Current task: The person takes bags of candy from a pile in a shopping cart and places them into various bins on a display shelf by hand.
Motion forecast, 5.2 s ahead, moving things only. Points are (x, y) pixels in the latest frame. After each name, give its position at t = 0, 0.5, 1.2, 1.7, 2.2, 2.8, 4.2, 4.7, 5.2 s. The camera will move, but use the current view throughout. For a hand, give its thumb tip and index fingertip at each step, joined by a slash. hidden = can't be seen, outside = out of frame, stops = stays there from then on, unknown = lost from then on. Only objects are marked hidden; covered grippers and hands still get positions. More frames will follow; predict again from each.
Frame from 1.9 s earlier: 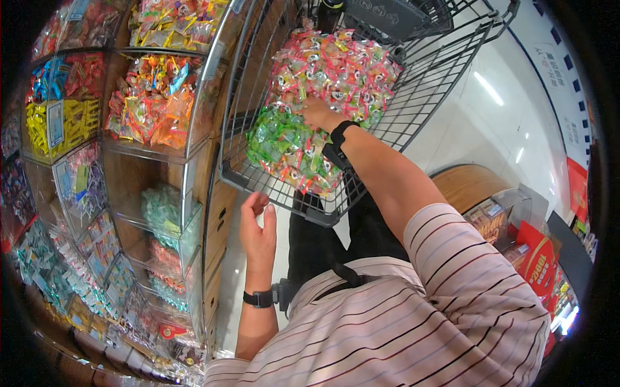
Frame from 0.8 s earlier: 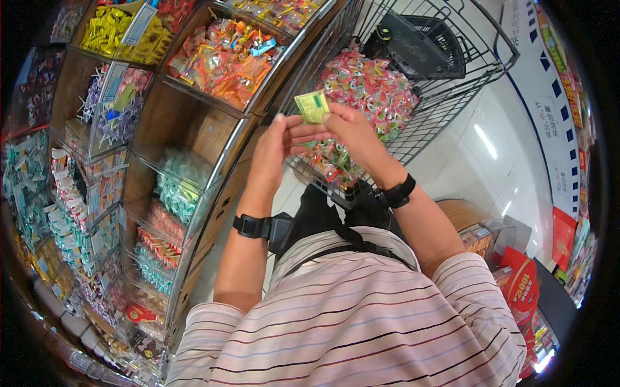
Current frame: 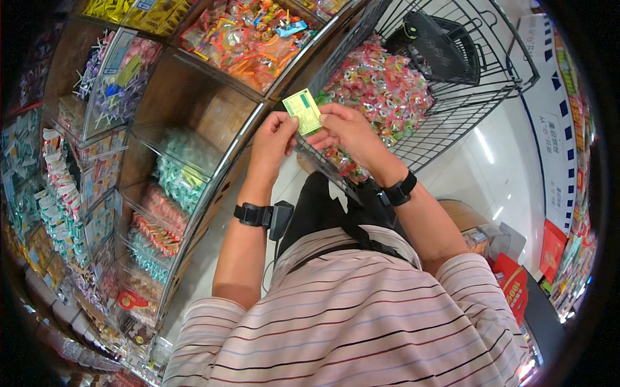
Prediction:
yellow-green paper label: (302, 112) (301, 117) (254, 104) (254, 104) (254, 104) (254, 104) (254, 104) hidden hidden
handful of pink candy packets: hidden hidden hidden hidden (382, 106) (388, 101) (344, 121) (239, 132) (216, 129)
left hand: (295, 116)/(296, 123) (288, 116)/(288, 118) (332, 106)/(326, 97) (373, 80)/(355, 78) (385, 85)/(374, 88) (385, 85)/(392, 90) (326, 92)/(351, 96) (216, 101)/(246, 94) (202, 117)/(205, 117)
right hand: (322, 115)/(312, 117) (317, 120)/(313, 123) (388, 104)/(386, 103) (406, 95)/(402, 100) (391, 95)/(387, 100) (403, 90)/(396, 88) (382, 110)/(376, 91) (332, 98)/(326, 78) (220, 120)/(223, 110)

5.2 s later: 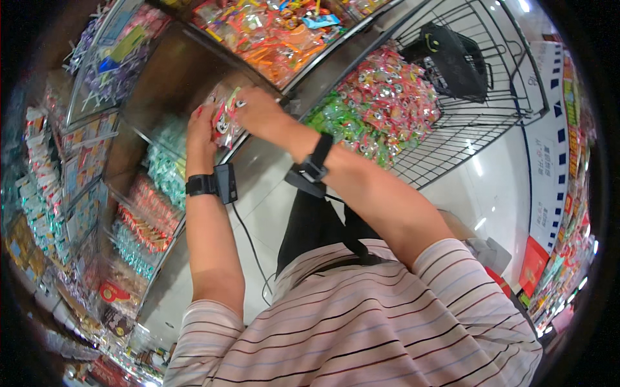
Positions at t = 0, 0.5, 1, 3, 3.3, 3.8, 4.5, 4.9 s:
handful of pink candy packets: (225, 116) (235, 104) (235, 104) (235, 104) (235, 104) (235, 104) hidden hidden
handful of pink candy packets: hidden hidden (386, 99) (396, 110) (390, 105) (310, 95) (237, 98) (234, 97)
left hand: (210, 100)/(212, 101) (204, 99)/(202, 98) (389, 82)/(372, 67) (410, 92)/(411, 84) (384, 79)/(405, 81) (259, 85)/(285, 78) (197, 104)/(210, 93) (188, 112)/(198, 104)
right hand: (234, 107)/(237, 96) (271, 98)/(263, 95) (422, 93)/(419, 91) (446, 102)/(430, 94) (452, 108)/(431, 101) (350, 84)/(325, 87) (240, 74)/(232, 83) (248, 82)/(242, 97)

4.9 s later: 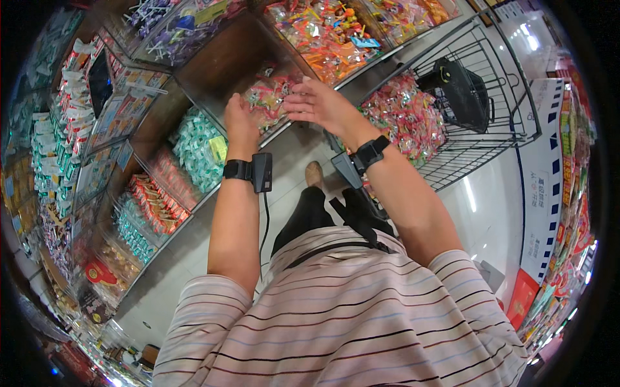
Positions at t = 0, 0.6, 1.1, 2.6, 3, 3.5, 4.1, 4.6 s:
handful of pink candy packets: hidden hidden (403, 131) (399, 117) (409, 130) (423, 134) (428, 132) (373, 106)
left hand: (237, 95)/(247, 90) (391, 110)/(388, 112) (411, 115)/(399, 97) (417, 100)/(407, 103) (425, 115)/(419, 113) (434, 115)/(429, 111) (435, 119)/(429, 111) (357, 99)/(363, 85)
right hand: (306, 77)/(293, 90) (435, 129)/(430, 128) (432, 129)/(428, 131) (417, 107)/(409, 107) (431, 120)/(423, 116) (453, 125)/(443, 120) (461, 133)/(451, 123) (406, 96)/(389, 92)

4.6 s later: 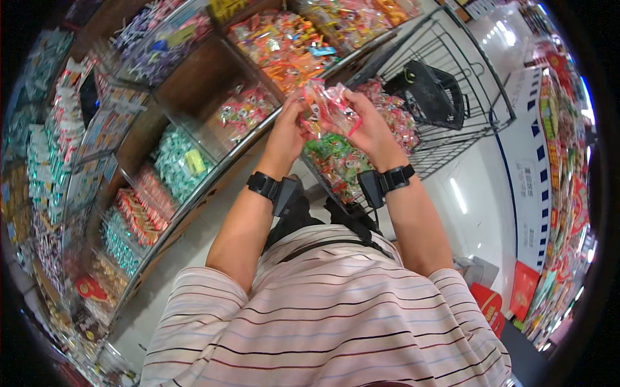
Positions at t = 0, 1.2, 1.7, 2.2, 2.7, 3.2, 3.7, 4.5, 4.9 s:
handful of pink candy packets: (326, 109) (238, 113) (238, 113) (238, 113) hidden hidden hidden hidden hidden
handful of pink candy packets: hidden hidden hidden hidden (379, 141) (378, 139) (384, 135) (396, 116) (387, 118)
left hand: (304, 102)/(310, 89) (207, 116)/(217, 117) (309, 124)/(310, 130) (354, 132)/(348, 132) (373, 130)/(360, 128) (380, 139)/(365, 132) (379, 122)/(377, 129) (375, 97)/(384, 102) (362, 98)/(375, 102)
right hand: (350, 93)/(334, 91) (281, 89)/(270, 102) (357, 141)/(352, 144) (388, 150)/(386, 150) (394, 137)/(396, 138) (376, 149)/(381, 139) (388, 125)/(382, 126) (410, 111)/(396, 105) (402, 122)/(398, 107)

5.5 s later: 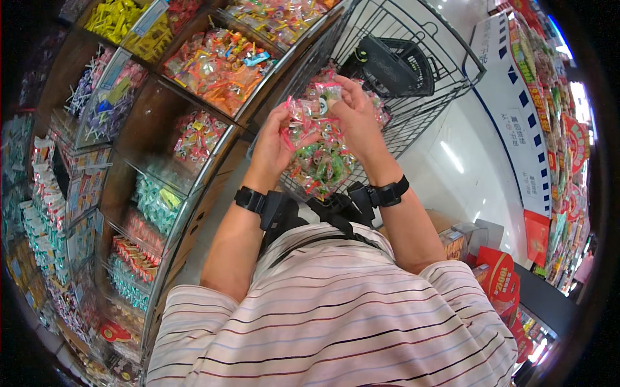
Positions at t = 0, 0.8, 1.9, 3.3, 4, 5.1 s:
handful of pink candy packets: (310, 117) (182, 141) (165, 153) hidden hidden hidden
single pink panda candy packet: hidden (243, 112) (227, 129) hidden hidden hidden
handful of pink candy packets: hidden hidden hidden hidden (318, 119) (334, 115)
left hand: (285, 107)/(300, 100) (187, 129)/(188, 120) (205, 125)/(209, 119) (301, 117)/(286, 114) (319, 108)/(303, 109) (331, 100)/(329, 103)
right hand: (333, 102)/(333, 80) (245, 101)/(237, 97) (239, 104)/(215, 131) (333, 106)/(333, 104) (321, 113)/(323, 103) (345, 107)/(342, 105)

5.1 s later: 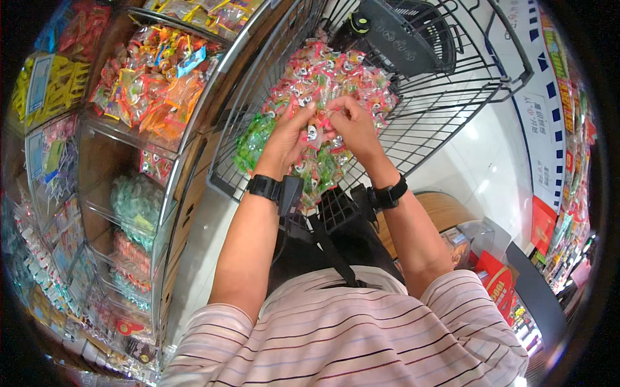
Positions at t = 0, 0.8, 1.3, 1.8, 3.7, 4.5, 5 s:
handful of pink candy packets: (316, 124) (306, 158) (237, 187) (137, 196) hidden hidden hidden
left hand: (311, 103)/(311, 101) (299, 130)/(320, 131) (225, 169)/(240, 163) (128, 192)/(137, 170) (273, 190)/(275, 170) (274, 176)/(271, 173) (261, 183)/(264, 178)
right hand: (331, 113)/(328, 108) (337, 140)/(325, 131) (267, 178)/(252, 178) (127, 211)/(126, 183) (285, 194)/(295, 193) (282, 191)/(286, 192) (307, 182)/(307, 180)

